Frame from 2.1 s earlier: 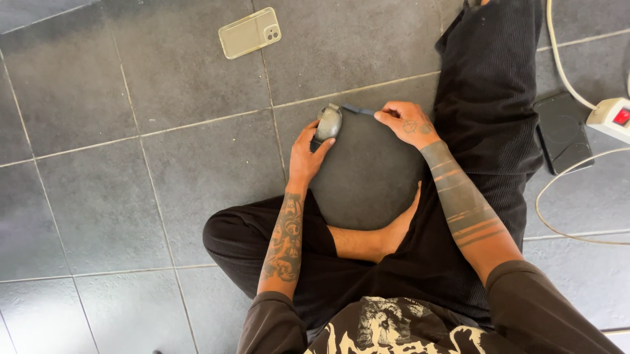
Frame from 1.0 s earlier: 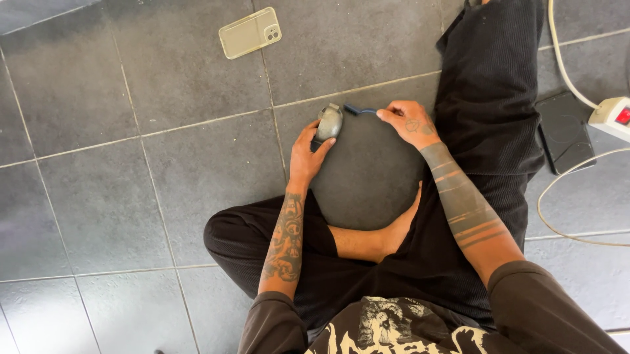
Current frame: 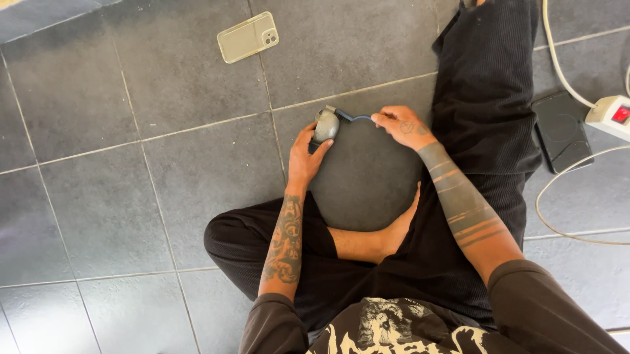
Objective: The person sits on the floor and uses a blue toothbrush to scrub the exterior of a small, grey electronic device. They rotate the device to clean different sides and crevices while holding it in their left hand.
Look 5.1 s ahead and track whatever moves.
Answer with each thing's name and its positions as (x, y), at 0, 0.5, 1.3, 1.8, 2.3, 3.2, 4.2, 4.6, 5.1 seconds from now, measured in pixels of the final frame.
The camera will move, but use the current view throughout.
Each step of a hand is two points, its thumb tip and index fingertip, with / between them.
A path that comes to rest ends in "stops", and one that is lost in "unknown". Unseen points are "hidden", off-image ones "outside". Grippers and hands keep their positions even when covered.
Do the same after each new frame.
small grey electronic device: (326, 126) (326, 126) (326, 127) (326, 126) (326, 126) (327, 128) (325, 125) (317, 133) (316, 140)
blue toothbrush: (363, 117) (365, 115) (362, 120) (361, 120) (365, 116) (358, 119) (370, 106) (378, 107) (377, 115)
left hand: (332, 141)/(322, 135) (333, 141)/(323, 135) (332, 142)/(323, 137) (333, 143)/(322, 136) (333, 143)/(323, 137) (335, 145)/(324, 137) (324, 144)/(312, 139) (314, 148)/(308, 145) (315, 156)/(315, 159)
right hand: (374, 116)/(377, 126) (373, 114)/(377, 121) (371, 120)/(375, 129) (372, 120)/(377, 132) (377, 116)/(382, 134) (368, 121)/(373, 129) (380, 111)/(382, 119) (386, 114)/(387, 122) (386, 122)/(388, 127)

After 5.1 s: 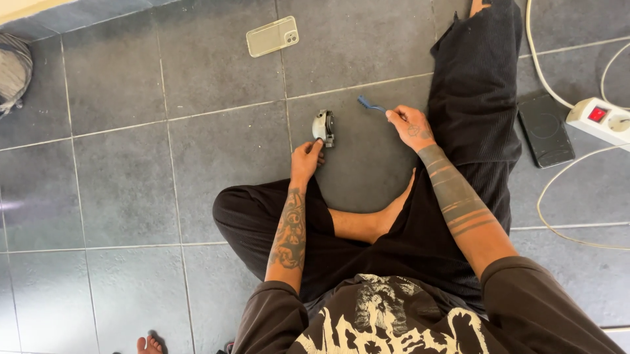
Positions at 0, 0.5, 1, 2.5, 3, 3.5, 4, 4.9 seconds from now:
blue toothbrush: (380, 108) (373, 118) (368, 116) (359, 127) (364, 123) (364, 123) (365, 119) (372, 111)
left hand: (322, 142)/(321, 146) (326, 131)/(302, 118) (339, 135)/(321, 115) (339, 139)/(322, 114) (338, 142)/(325, 117) (338, 141)/(326, 115) (338, 141)/(326, 115) (339, 126)/(328, 115)
right hand: (388, 114)/(389, 121) (382, 122)/(384, 129) (376, 119)/(377, 128) (368, 129)/(371, 140) (373, 127)/(374, 136) (372, 126)/(373, 136) (375, 122)/(377, 132) (381, 115)/(383, 127)

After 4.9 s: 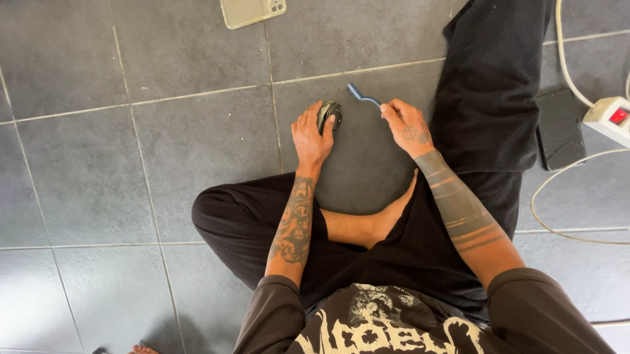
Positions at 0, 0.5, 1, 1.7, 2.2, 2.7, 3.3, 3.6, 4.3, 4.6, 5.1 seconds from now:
small grey electronic device: (330, 115) (328, 116) (329, 114) (327, 116) (328, 117) (319, 114) (333, 120) (327, 121) (315, 109) (313, 107) (319, 104)
blue toothbrush: (372, 100) (357, 113) (360, 109) (357, 114) (365, 107) (377, 90) (372, 95) (368, 104) (370, 101) (358, 111) (355, 108)
left hand: (334, 117)/(322, 103) (328, 117)/(320, 102) (328, 119)/(321, 102) (329, 121)/(321, 103) (326, 122)/(313, 102) (327, 125)/(308, 106) (342, 134)/(330, 108) (337, 139)/(312, 106) (303, 125)/(286, 109) (322, 112)/(297, 101) (328, 109)/(308, 92)
right hand: (383, 106)/(384, 118) (368, 117)/(370, 127) (371, 113)/(372, 123) (369, 116)/(371, 125) (376, 109)/(376, 119) (386, 95)/(386, 107) (382, 100)/(384, 110) (375, 109)/(378, 116) (381, 105)/(383, 113) (372, 109)/(377, 117) (366, 116)/(365, 111)

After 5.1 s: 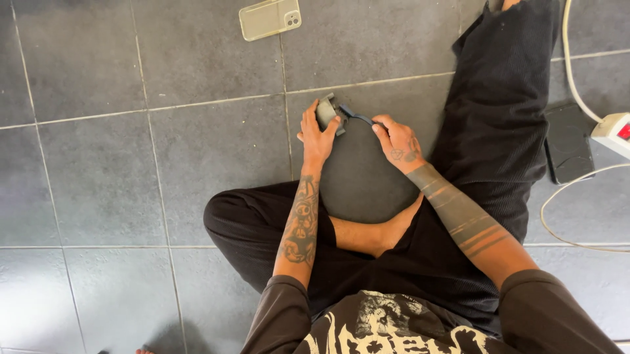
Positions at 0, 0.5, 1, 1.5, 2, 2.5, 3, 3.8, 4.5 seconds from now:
blue toothbrush: (364, 118) (373, 134) (368, 139) (369, 151) (367, 133) (366, 128) (369, 139) (371, 122) (367, 127)
left hand: (338, 118)/(319, 102) (331, 124)/(316, 104) (337, 131)/(325, 106) stops
right hand: (375, 126)/(374, 121) (386, 135)/(381, 138) (379, 140)/(376, 148) (381, 148)/(380, 160) (378, 133)/(376, 145) (379, 131)/(377, 139) (382, 138)/(380, 146) (383, 127)/(381, 134) (379, 129)/(378, 137)

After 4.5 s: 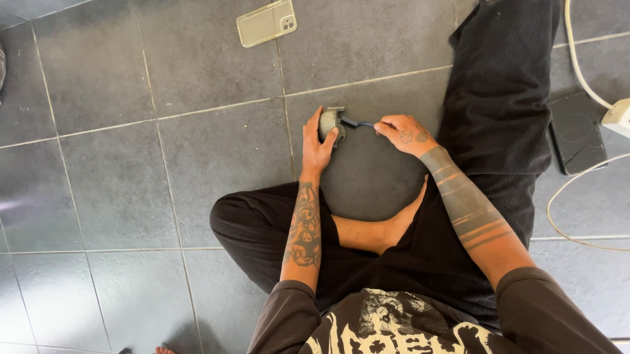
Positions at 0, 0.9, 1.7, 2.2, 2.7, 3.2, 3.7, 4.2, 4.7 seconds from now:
small grey electronic device: (332, 123) (333, 123) (335, 127) (336, 128) (337, 129) (338, 131) (353, 122) (355, 141) (352, 143)
blue toothbrush: (366, 124) (356, 128) (357, 128) (357, 134) (357, 133) (361, 140) (379, 140) (384, 155) (373, 162)
left hand: (335, 128)/(321, 108) (333, 128)/(321, 107) (331, 128)/(323, 110) (329, 126)/(326, 110) (327, 126)/(327, 110) (330, 128)/(330, 113) (359, 126)/(347, 111) (362, 141)/(349, 129) (362, 146)/(340, 130)
right hand: (378, 126)/(377, 134) (367, 131)/(361, 134) (368, 131)/(364, 137) (365, 132)/(362, 135) (369, 134)/(363, 137) (373, 144)/(368, 146) (388, 143)/(393, 150) (394, 156)/(399, 162) (379, 164)/(385, 167)

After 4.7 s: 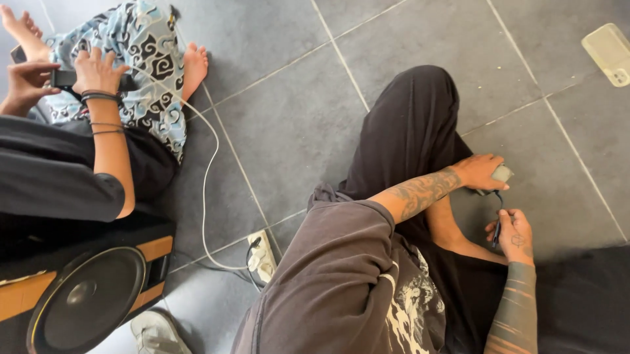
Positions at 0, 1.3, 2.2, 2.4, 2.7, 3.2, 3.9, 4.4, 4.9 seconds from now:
small grey electronic device: (499, 177) (508, 168) (542, 184) (555, 194) (568, 187) (614, 160) (556, 161) (569, 165) (578, 162)
blue toothbrush: (501, 204) (522, 223) (606, 230) (590, 229) (596, 224) outside (597, 196) (576, 195) (588, 196)
left hand: (509, 188)/(504, 162) (517, 166)/(512, 149) (547, 163)/(562, 179) (563, 172)/(576, 190) (578, 167)/(587, 186) (628, 139)/outside (566, 141)/(574, 152) (582, 144)/(586, 162) (586, 147)/(586, 155)
right hand: (503, 210)/(499, 215) (522, 232)/(512, 232) (608, 240)/(606, 240) (592, 234)/(586, 236) (600, 227)/(594, 230) outside/(629, 208) (598, 201)/(595, 206) (579, 198)/(577, 201) (592, 200)/(590, 203)

